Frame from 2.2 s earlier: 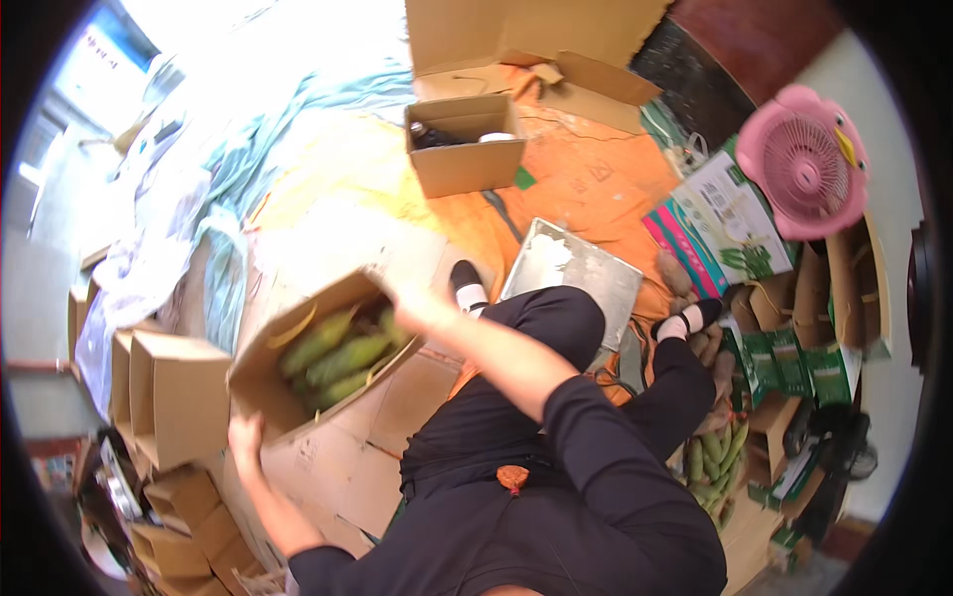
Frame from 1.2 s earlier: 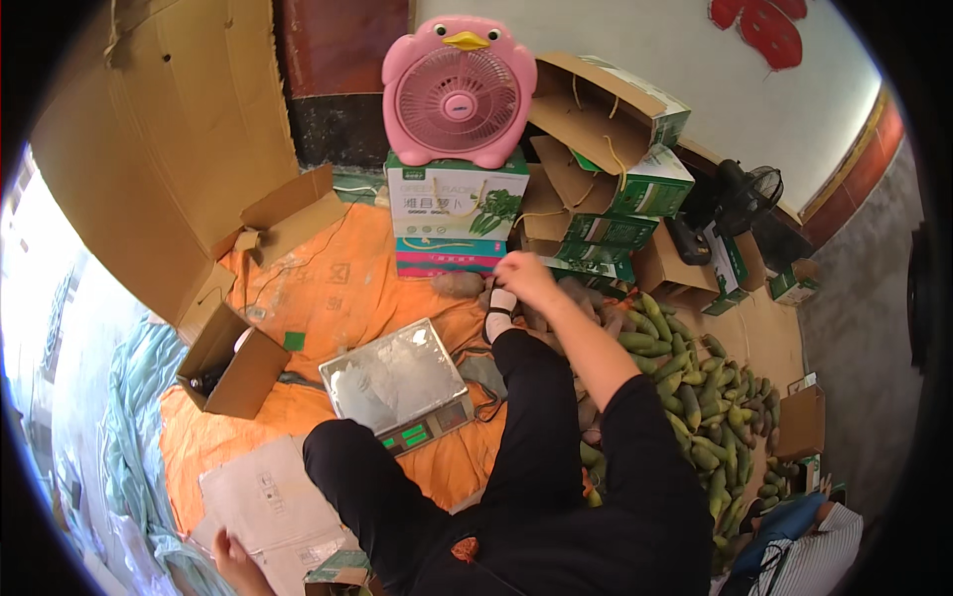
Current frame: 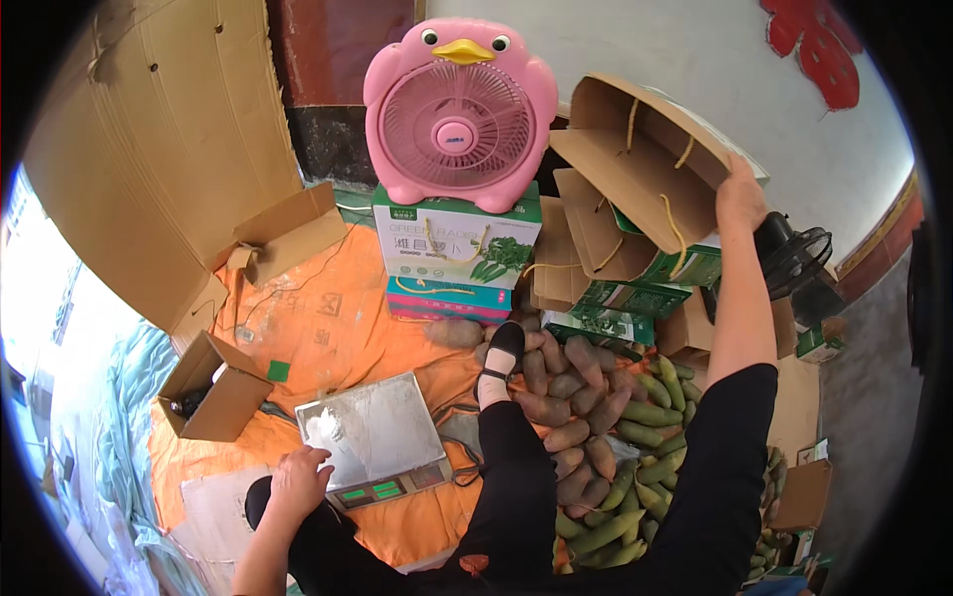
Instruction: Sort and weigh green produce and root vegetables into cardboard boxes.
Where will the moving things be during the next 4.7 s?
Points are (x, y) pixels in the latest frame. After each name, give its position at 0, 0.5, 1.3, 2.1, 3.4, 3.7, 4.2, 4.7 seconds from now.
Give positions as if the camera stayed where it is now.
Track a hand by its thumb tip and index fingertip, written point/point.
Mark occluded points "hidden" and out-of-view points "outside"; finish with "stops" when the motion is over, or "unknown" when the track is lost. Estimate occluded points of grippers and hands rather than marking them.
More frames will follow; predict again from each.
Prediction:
printed cardboard gift box with yellow rope handles: (655, 161) (733, 217) (326, 382) (257, 343) (336, 415) stops
left hand: (331, 472)/(327, 460) (322, 476)/(317, 466) (226, 525)/(259, 484) (278, 439)/(275, 421) (326, 491)/(319, 466) (326, 487)/(322, 468) (326, 488)/(323, 474) (330, 490)/(328, 482)
right hand: (737, 175)/(733, 155) (854, 236)/(852, 215) (422, 412)/(346, 391) (513, 456)/(511, 438) (587, 528)/(586, 528) (558, 530)/(562, 527) (593, 529)/(603, 534) (587, 529)/(590, 535)

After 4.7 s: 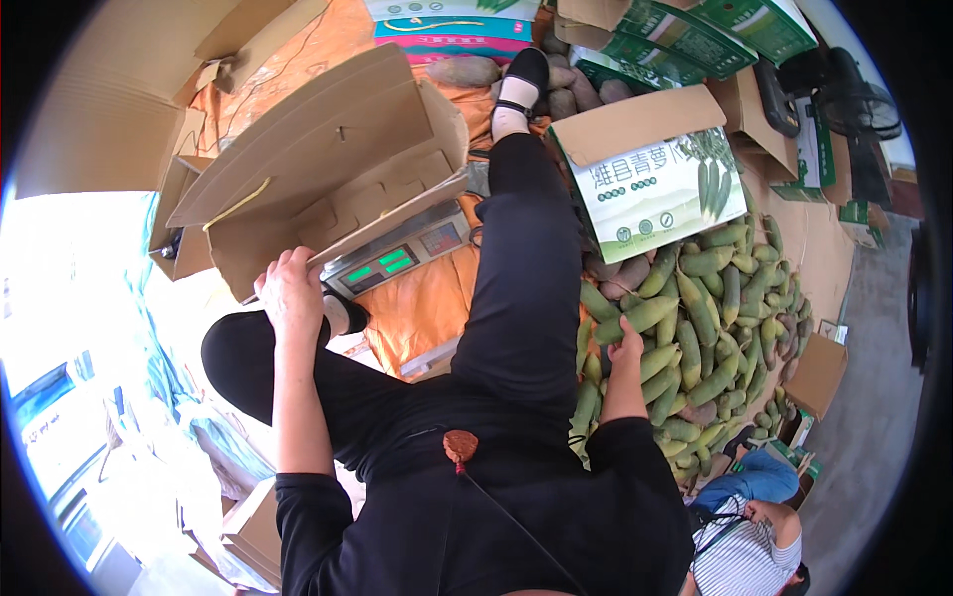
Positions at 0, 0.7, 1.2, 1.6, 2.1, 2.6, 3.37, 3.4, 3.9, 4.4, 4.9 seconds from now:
printed cardboard gift box with yellow rope handles: (328, 171) (319, 190) (327, 183) (324, 187) (336, 189) (322, 192) (328, 190) (330, 190) (327, 183) (323, 188) (329, 191)
green radish: (637, 317) (576, 109) (309, 219) (387, 183) stops
green radish: (657, 362) (657, 362) (657, 362) (657, 362) (657, 362) (641, 358) (649, 227) (641, 216) (291, 210) hidden hidden
left hand: (314, 268)/(310, 258) (313, 279)/(311, 273) (313, 280)/(310, 271) (314, 276)/(307, 270) (309, 273)/(303, 265) (303, 282)/(297, 274) (317, 279)/(317, 272) (317, 279)/(318, 272) (320, 275)/(315, 271) (314, 280)/(308, 273) (309, 276)/(302, 266)
right hand: (620, 316)/(622, 325) (588, 196)/(611, 122) (357, 209)/(350, 193) (349, 221)/(339, 199) (660, 295)/(665, 291) (626, 355)/(632, 366) (636, 272)/(658, 236) (636, 256)/(660, 212) (363, 201)/(356, 181) (363, 246)/(346, 205) (616, 328)/(619, 327)

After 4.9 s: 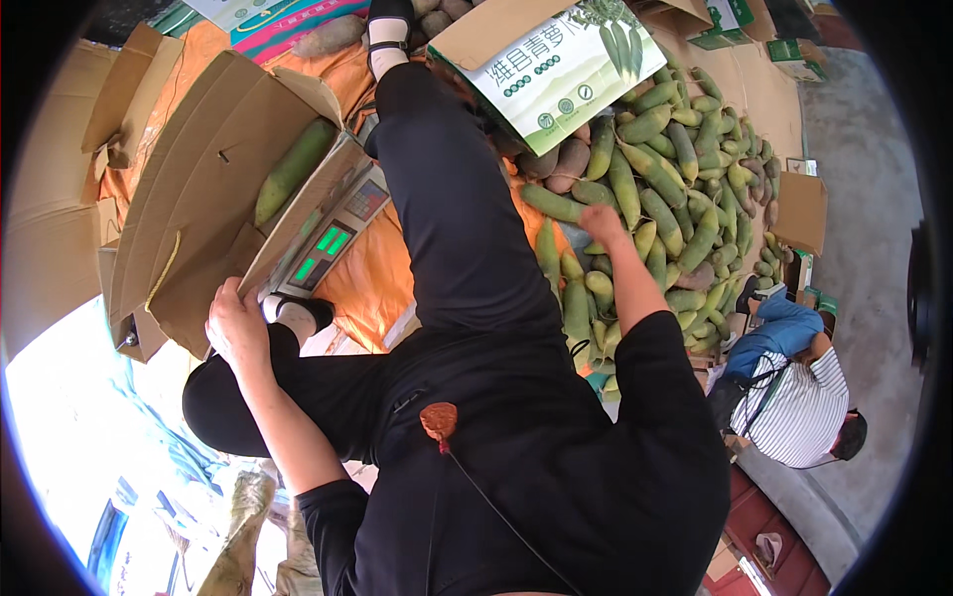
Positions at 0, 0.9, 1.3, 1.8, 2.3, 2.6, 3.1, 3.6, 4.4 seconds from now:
green radish: hidden hidden (597, 205) (414, 44) (244, 229) stops
green radish: hidden hidden hidden hidden hidden hidden (545, 253) (546, 233) (569, 214)
left hand: (249, 291)/(239, 284) (254, 285)/(247, 282) (260, 288)/(258, 284) (262, 289)/(260, 285) (264, 291)/(259, 285) (259, 288)/(257, 289) (251, 293)/(243, 290) (254, 294)/(247, 291) (258, 293)/(254, 290)
right hand: (580, 222)/(583, 220) (553, 278)/(558, 270) (601, 212)/(613, 188) (381, 62)/outside (183, 267)/(152, 235) (383, 56)/(370, 33) (559, 214)/(560, 213) (533, 244)/(550, 233) (556, 232)/(562, 218)

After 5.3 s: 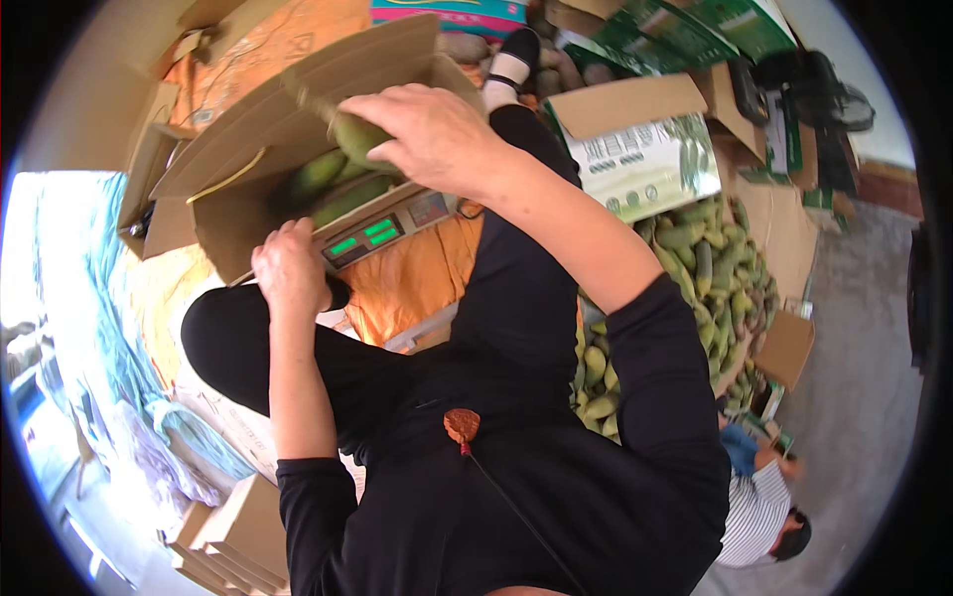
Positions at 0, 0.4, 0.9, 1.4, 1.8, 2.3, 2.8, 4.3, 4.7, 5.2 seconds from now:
green radish: (359, 139) (392, 180) stops
green radish: (595, 279) (595, 279) (574, 269) (595, 276) (613, 281) (688, 204) (356, 142) (330, 196) stops
right hand: (386, 137)/(367, 90) (616, 192)/(617, 183) (567, 268)/(577, 259) (549, 249)/(553, 234) (606, 285)/(616, 273) (750, 251)/(755, 227) (394, 105)/(398, 76) (570, 322)/(571, 328) (582, 330)/(577, 337) (633, 289)/(631, 300)

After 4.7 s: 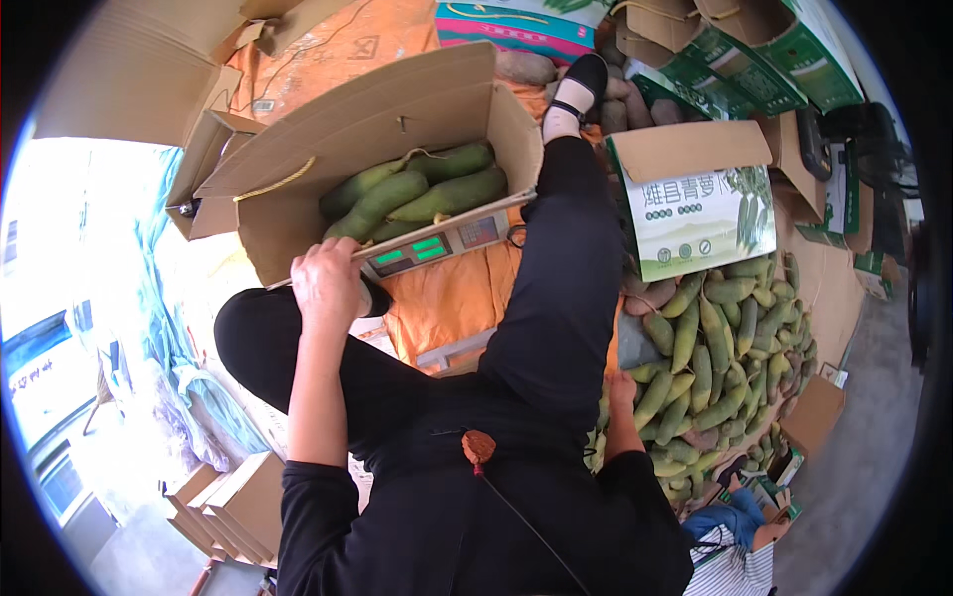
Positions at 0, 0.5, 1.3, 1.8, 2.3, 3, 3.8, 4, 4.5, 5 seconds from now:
green radish: hidden (643, 359) (489, 147) (435, 163) stops
green radish: hidden hidden hidden (627, 397) (627, 397) (628, 380) (641, 378) (674, 348) (604, 160) (364, 190)
left hand: (357, 259)/(353, 254) (362, 264)/(361, 255) (360, 262)/(362, 254) (358, 258)/(356, 252) (357, 256)/(352, 247) (356, 254)/(351, 243) (332, 284)/(318, 254) (334, 278)/(321, 250) (336, 272)/(326, 250) (336, 267)/(328, 247)
right hand: (615, 371)/(610, 377) (672, 342)/(667, 353) (420, 94)/(426, 116) (640, 149)/(626, 136) (635, 349)/(639, 345) (614, 416)/(635, 411) (636, 402)/(648, 402) (667, 387)/(671, 384) (645, 251)/(662, 198) (423, 178)/(419, 122)

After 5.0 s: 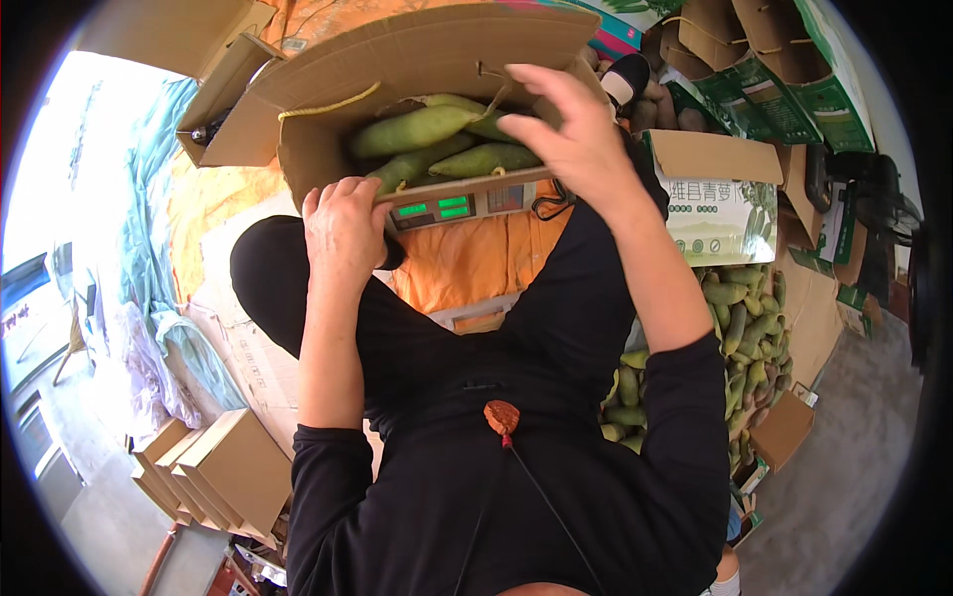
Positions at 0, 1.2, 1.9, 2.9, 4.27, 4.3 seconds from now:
green radish: hidden hidden hidden hidden (706, 136) (683, 125)
left hand: (381, 203)/(375, 182) (384, 199)/(374, 176) (376, 177)/(370, 167) (356, 173)/(349, 166) (377, 182)/(366, 171) (376, 182)/(365, 171)
right hand: (511, 122)/(516, 71) (581, 336)/(578, 335) (574, 378)/(572, 376) (553, 350)/(563, 341) (764, 205)/(793, 187) (745, 181)/(776, 160)

